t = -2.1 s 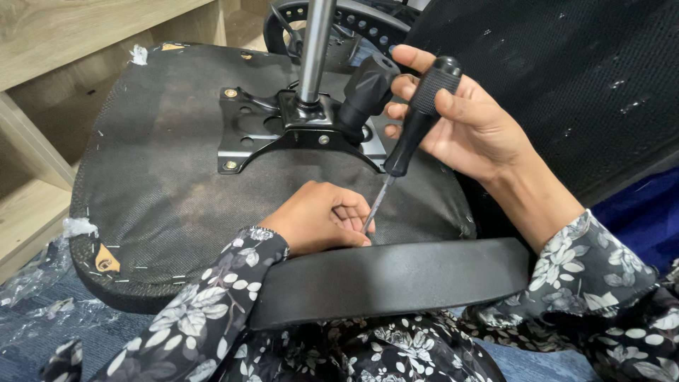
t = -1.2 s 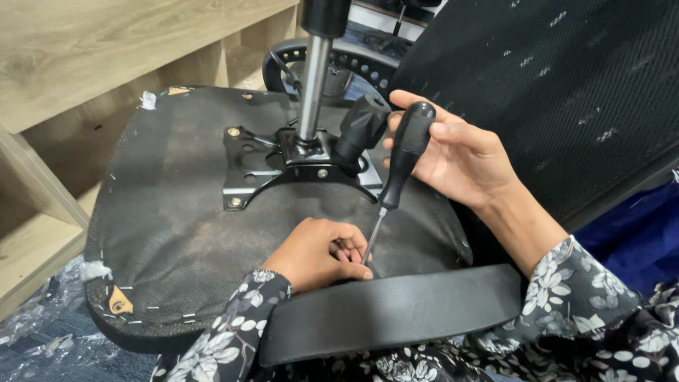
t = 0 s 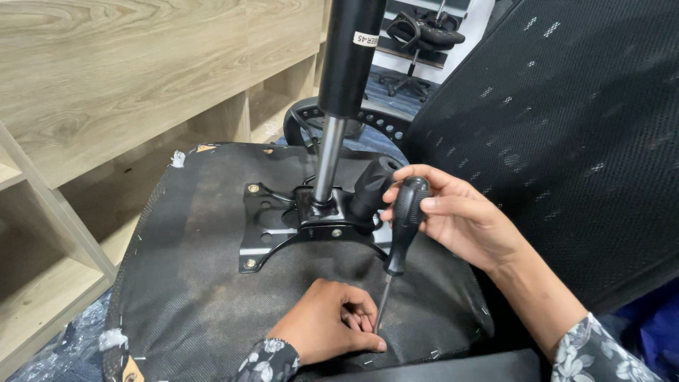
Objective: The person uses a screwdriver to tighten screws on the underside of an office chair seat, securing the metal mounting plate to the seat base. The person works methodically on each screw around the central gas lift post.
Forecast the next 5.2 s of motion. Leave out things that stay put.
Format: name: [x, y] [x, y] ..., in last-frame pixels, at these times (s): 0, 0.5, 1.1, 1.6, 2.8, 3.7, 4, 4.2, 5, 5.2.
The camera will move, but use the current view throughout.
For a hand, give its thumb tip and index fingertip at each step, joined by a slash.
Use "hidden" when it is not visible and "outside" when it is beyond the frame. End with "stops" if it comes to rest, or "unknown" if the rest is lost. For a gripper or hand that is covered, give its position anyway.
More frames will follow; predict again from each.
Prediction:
left hand: [383, 346]/[369, 335] [370, 349]/[365, 331] [368, 340]/[348, 306] [362, 338]/[350, 312] [366, 336]/[353, 310] [376, 335]/[358, 313] [376, 342]/[358, 325] [378, 335]/[357, 319] [379, 336]/[368, 319] [376, 332]/[367, 314]
right hand: [426, 201]/[397, 177] [408, 199]/[384, 174] [403, 201]/[382, 172] [408, 206]/[395, 174] [429, 197]/[398, 178] [418, 198]/[410, 184] [417, 195]/[421, 175] [417, 203]/[425, 181] [420, 218]/[403, 178] [422, 217]/[399, 173]

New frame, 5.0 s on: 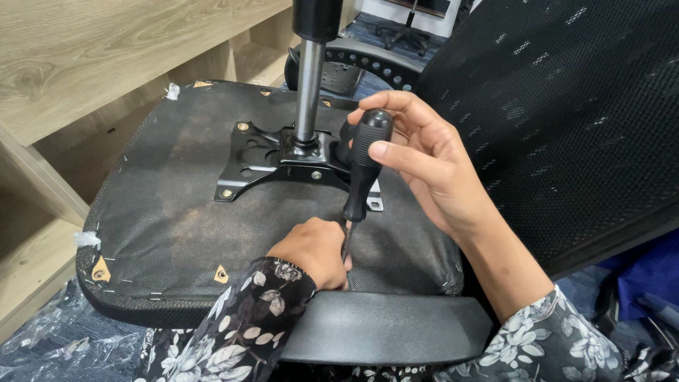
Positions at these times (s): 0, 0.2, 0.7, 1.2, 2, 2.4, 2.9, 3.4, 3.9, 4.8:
black-handled screwdriver: [360, 189] [357, 188] [355, 188] [357, 185] [365, 189] [357, 185] [357, 186] [357, 188] [359, 187] [394, 165]
left hand: [348, 279]/[340, 264] [345, 275]/[340, 259] [332, 272]/[339, 263] [331, 279]/[334, 265] [329, 281]/[326, 258] [329, 284]/[329, 254] [329, 282]/[328, 254] [337, 280]/[343, 252] [335, 285]/[340, 262] [347, 254]/[350, 240]
right hand: [376, 148]/[362, 106] [379, 147]/[359, 102] [374, 147]/[355, 102] [381, 145]/[361, 92] [366, 149]/[362, 117] [380, 144]/[358, 98] [385, 148]/[358, 99] [361, 159]/[347, 108] [376, 146]/[361, 102] [395, 133]/[408, 104]

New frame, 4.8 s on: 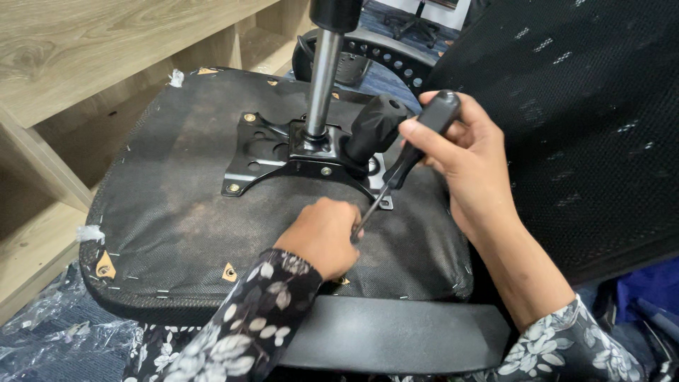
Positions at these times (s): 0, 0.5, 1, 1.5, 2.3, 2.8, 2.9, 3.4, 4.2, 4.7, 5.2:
black-handled screwdriver: [405, 161] [396, 143] [393, 137] [391, 139] [392, 159] [378, 148] [386, 155] [384, 152] [393, 144] [396, 154] [395, 156]
left hand: [352, 249]/[355, 236] [347, 176]/[349, 167] [342, 185]/[347, 169] [339, 182]/[346, 167] [339, 184]/[346, 171] stops
right hand: [408, 128]/[422, 99] [405, 140]/[425, 101] [418, 126]/[435, 84] [427, 125]/[429, 80] [392, 149]/[409, 136] [402, 150]/[406, 108] [394, 147]/[422, 115] [394, 152]/[416, 116] [420, 139]/[416, 98] [408, 143]/[415, 107] [399, 143]/[399, 111]

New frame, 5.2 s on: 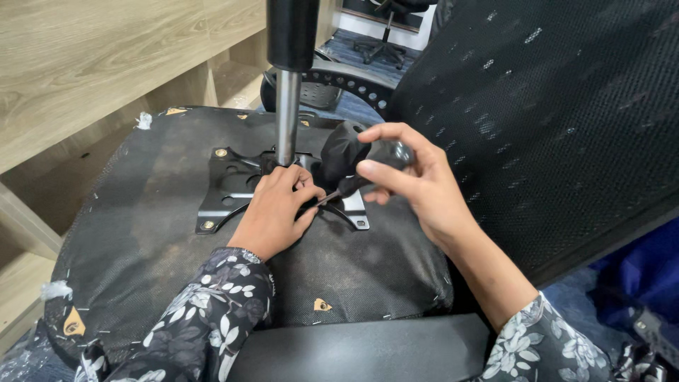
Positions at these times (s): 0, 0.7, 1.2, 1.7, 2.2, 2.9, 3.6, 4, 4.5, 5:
black-handled screwdriver: [359, 179] [348, 175] [347, 171] [346, 171] [342, 169] [345, 177] [354, 180] [347, 172] [345, 176] [342, 171]
right hand: [360, 167]/[359, 137] [365, 178]/[359, 150] [369, 170]/[370, 136] [365, 173]/[361, 133] [365, 178]/[358, 135] [354, 188]/[353, 146] [352, 175]/[354, 148] [358, 171]/[358, 127] [355, 178]/[357, 144] [367, 173]/[359, 134]

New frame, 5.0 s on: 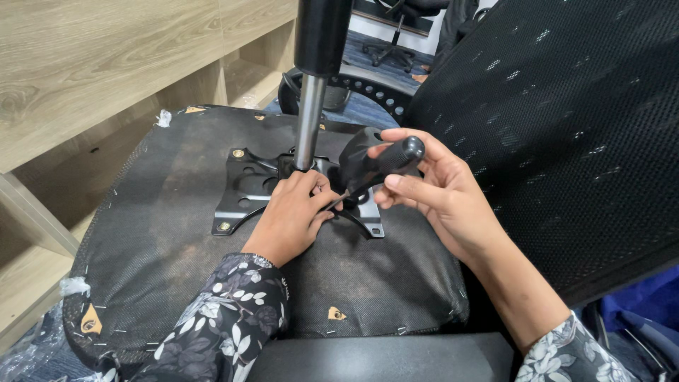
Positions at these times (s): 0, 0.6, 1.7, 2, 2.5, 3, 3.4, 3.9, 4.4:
black-handled screwdriver: [368, 177] [372, 175] [373, 177] [367, 169] [378, 182] [376, 193] [373, 196] [367, 214] [374, 210]
left hand: [332, 216]/[337, 203] [328, 215]/[336, 203] [318, 215]/[338, 202] [318, 216]/[335, 203] [317, 218]/[337, 205] [318, 216]/[335, 198] [314, 213]/[335, 196] [318, 214]/[337, 201] [323, 214]/[330, 210]
right hand: [394, 181]/[386, 141] [390, 174]/[385, 139] [395, 165]/[370, 155] [398, 165]/[379, 134] [404, 157]/[416, 152] [383, 178]/[397, 162] [381, 214]/[368, 173] [358, 242]/[350, 217] [374, 225]/[368, 208]

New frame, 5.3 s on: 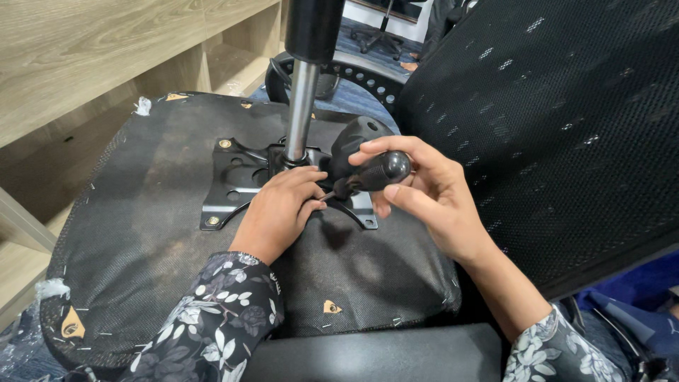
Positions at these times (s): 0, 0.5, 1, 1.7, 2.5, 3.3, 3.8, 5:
black-handled screwdriver: [358, 183] [366, 182] [360, 181] [362, 182] [366, 185] [376, 178] [363, 168] [361, 181]
right hand: [387, 190]/[368, 145] [379, 176]/[401, 144] [366, 187]/[392, 144] [365, 182]/[398, 148] [367, 182]/[398, 164] [380, 165]/[413, 144] [385, 162]/[393, 123] [368, 183]/[385, 138]

